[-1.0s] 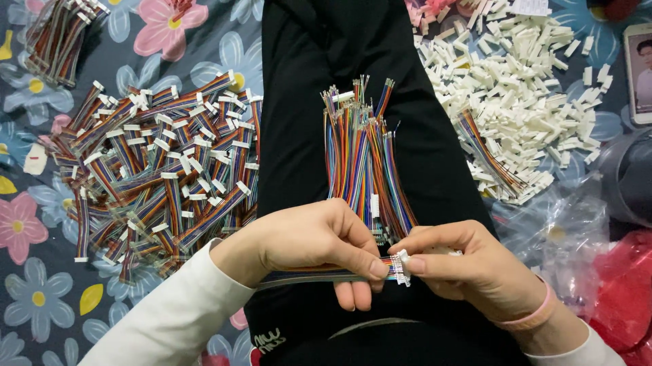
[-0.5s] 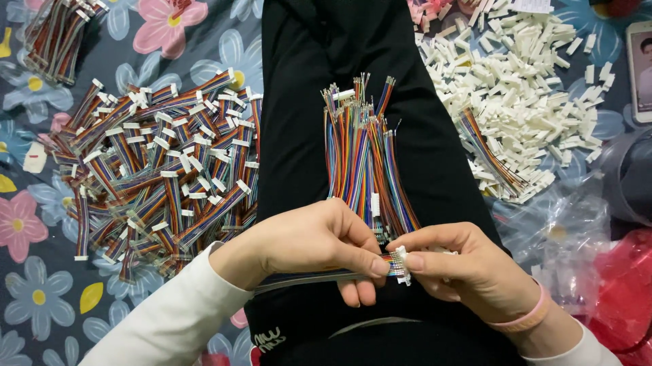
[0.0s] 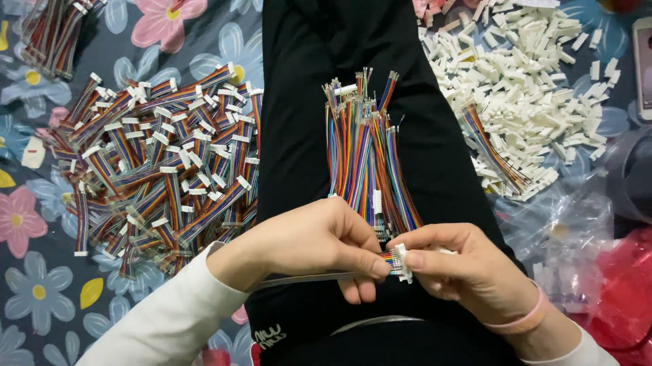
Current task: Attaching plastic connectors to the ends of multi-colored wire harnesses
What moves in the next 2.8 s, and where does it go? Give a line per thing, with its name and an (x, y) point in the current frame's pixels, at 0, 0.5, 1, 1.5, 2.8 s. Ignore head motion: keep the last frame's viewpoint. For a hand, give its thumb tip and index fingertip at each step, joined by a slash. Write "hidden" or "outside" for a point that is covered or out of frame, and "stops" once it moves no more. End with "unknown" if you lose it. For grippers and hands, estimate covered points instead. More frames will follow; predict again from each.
white plastic connector: (404, 263) (402, 265) (400, 263) (399, 261) (390, 257)
handful of spare white connectors: (444, 250) (440, 254) (442, 254) (442, 254) (426, 255)
left hand: (387, 273)/(381, 284) (387, 275)/(380, 286) (387, 272)/(378, 284) (388, 265)/(380, 281) (376, 252)/(352, 269)
right hand: (405, 258)/(389, 253) (407, 263)/(391, 255) (402, 258)/(390, 255) (398, 254)/(393, 248) (383, 249)/(378, 241)

